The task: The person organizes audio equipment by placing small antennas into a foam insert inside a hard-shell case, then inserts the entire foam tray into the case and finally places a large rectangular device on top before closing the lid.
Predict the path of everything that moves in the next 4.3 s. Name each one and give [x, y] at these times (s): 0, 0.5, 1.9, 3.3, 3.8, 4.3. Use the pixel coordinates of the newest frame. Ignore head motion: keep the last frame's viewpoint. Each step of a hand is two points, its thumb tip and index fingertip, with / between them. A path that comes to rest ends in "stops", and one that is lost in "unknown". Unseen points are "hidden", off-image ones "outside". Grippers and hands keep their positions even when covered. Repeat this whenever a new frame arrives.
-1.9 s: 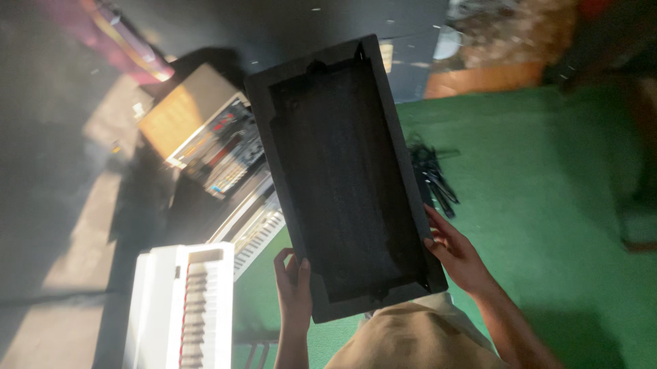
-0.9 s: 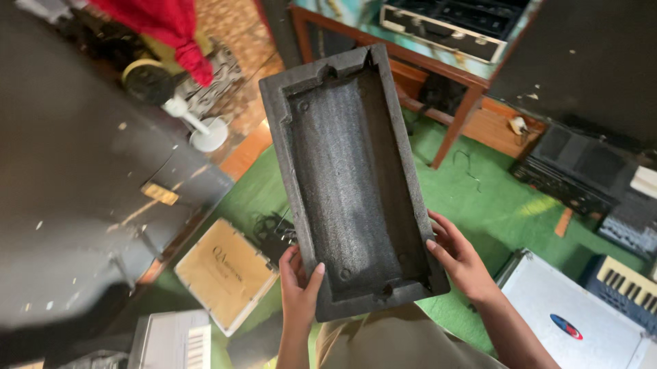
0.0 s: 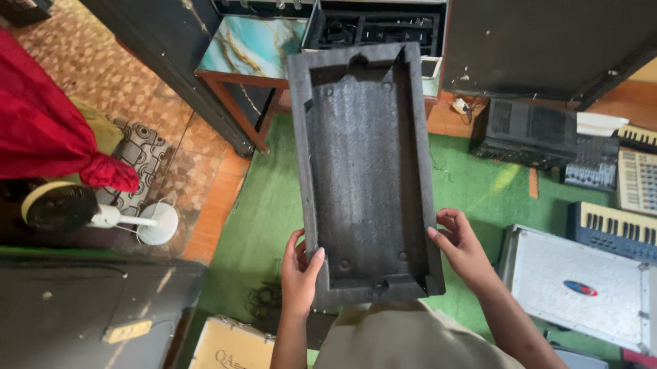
dark gray foam tray insert: [364, 174] [358, 116] outside outside stops
left hand: [321, 251]/[305, 229] [299, 184]/[291, 167] [315, 13]/outside outside outside outside
right hand: [432, 233]/[438, 216] [409, 180]/[419, 153] [393, 34]/[407, 20] outside outside outside

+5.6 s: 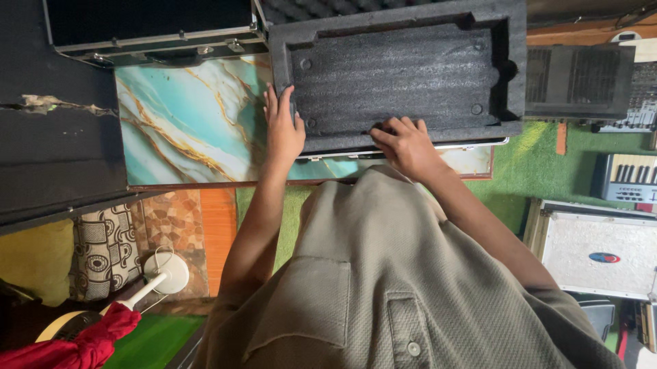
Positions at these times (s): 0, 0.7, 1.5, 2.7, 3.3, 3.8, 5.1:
dark gray foam tray insert: [396, 78] [391, 82] [386, 84] [387, 87] stops
left hand: [298, 116]/[290, 85] [295, 123]/[288, 84] [302, 117]/[285, 80] [349, 72]/[335, 36] [368, 88]/[356, 51] [353, 78]/[337, 44] [339, 113]/[326, 81]
right hand: [380, 146]/[372, 132] [380, 153]/[369, 135] [445, 99]/[473, 71] [422, 67]/[448, 23] [409, 81]/[418, 47] [439, 76]/[455, 41] [450, 90]/[466, 56]

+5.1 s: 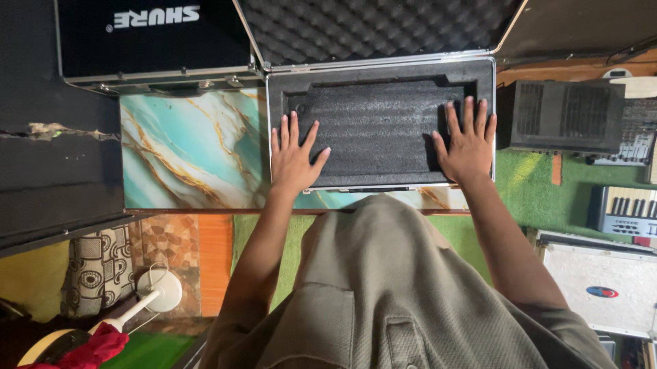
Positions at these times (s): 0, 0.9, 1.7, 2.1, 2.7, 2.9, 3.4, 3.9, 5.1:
left hand: [328, 150]/[316, 120] [330, 153]/[317, 120] [353, 166]/[342, 129] [335, 158]/[332, 170] [402, 213]/[411, 203] [472, 259]/[487, 255] outside outside outside
right hand: [434, 133]/[450, 101] [426, 140]/[435, 113] [466, 161]/[469, 129] [476, 178]/[465, 199] [502, 301]/[490, 290] outside/[548, 349] outside outside outside

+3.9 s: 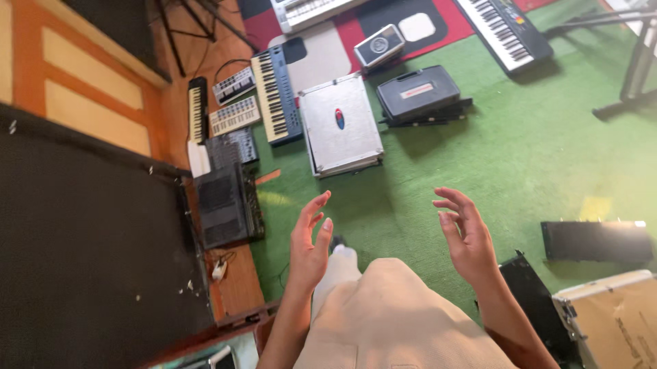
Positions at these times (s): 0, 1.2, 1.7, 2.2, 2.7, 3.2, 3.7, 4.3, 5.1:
left hand: [328, 222]/[324, 196] [452, 81]/[468, 74] [592, 94]/[607, 87] outside outside outside outside outside outside
right hand: [442, 215]/[441, 190] [513, 161]/[532, 152] outside outside outside outside outside outside outside

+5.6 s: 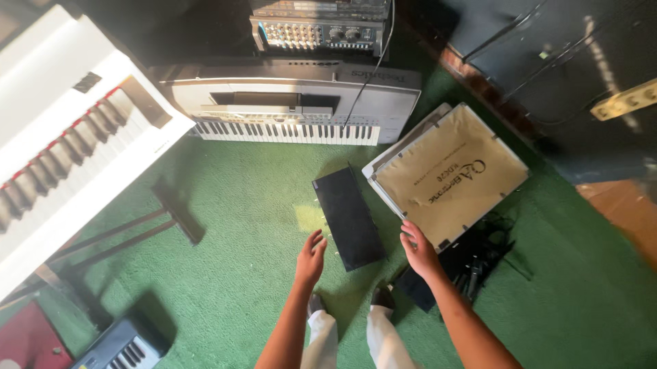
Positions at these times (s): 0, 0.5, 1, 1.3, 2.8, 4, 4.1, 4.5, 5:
black rectangular audio receiver: [348, 218] [348, 218] [347, 218] [345, 218] [388, 277] outside outside outside outside
left hand: [324, 236]/[319, 226] [339, 232]/[325, 226] [342, 236]/[334, 233] [342, 240]/[332, 237] outside/[306, 335] unknown
right hand: [400, 235]/[404, 220] [380, 227]/[384, 215] [373, 241]/[381, 228] [366, 240]/[374, 231] [470, 353]/[470, 305] unknown

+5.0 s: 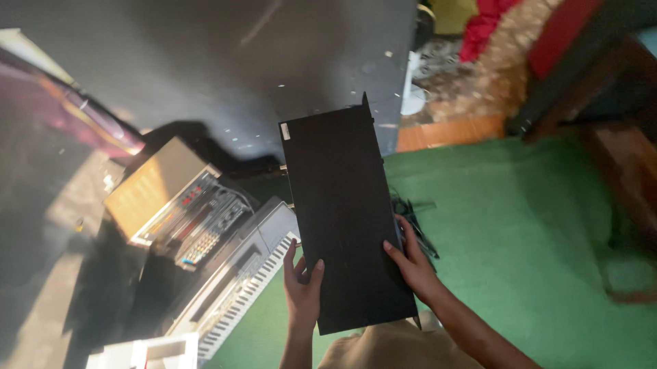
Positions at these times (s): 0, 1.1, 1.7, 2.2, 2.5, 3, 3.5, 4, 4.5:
black rectangular audio receiver: [345, 218] [637, 263] outside outside outside outside outside outside outside
left hand: [319, 264]/[294, 242] [549, 271]/[534, 233] outside outside outside outside outside outside outside
right hand: [387, 242]/[397, 216] outside outside outside outside outside outside outside outside

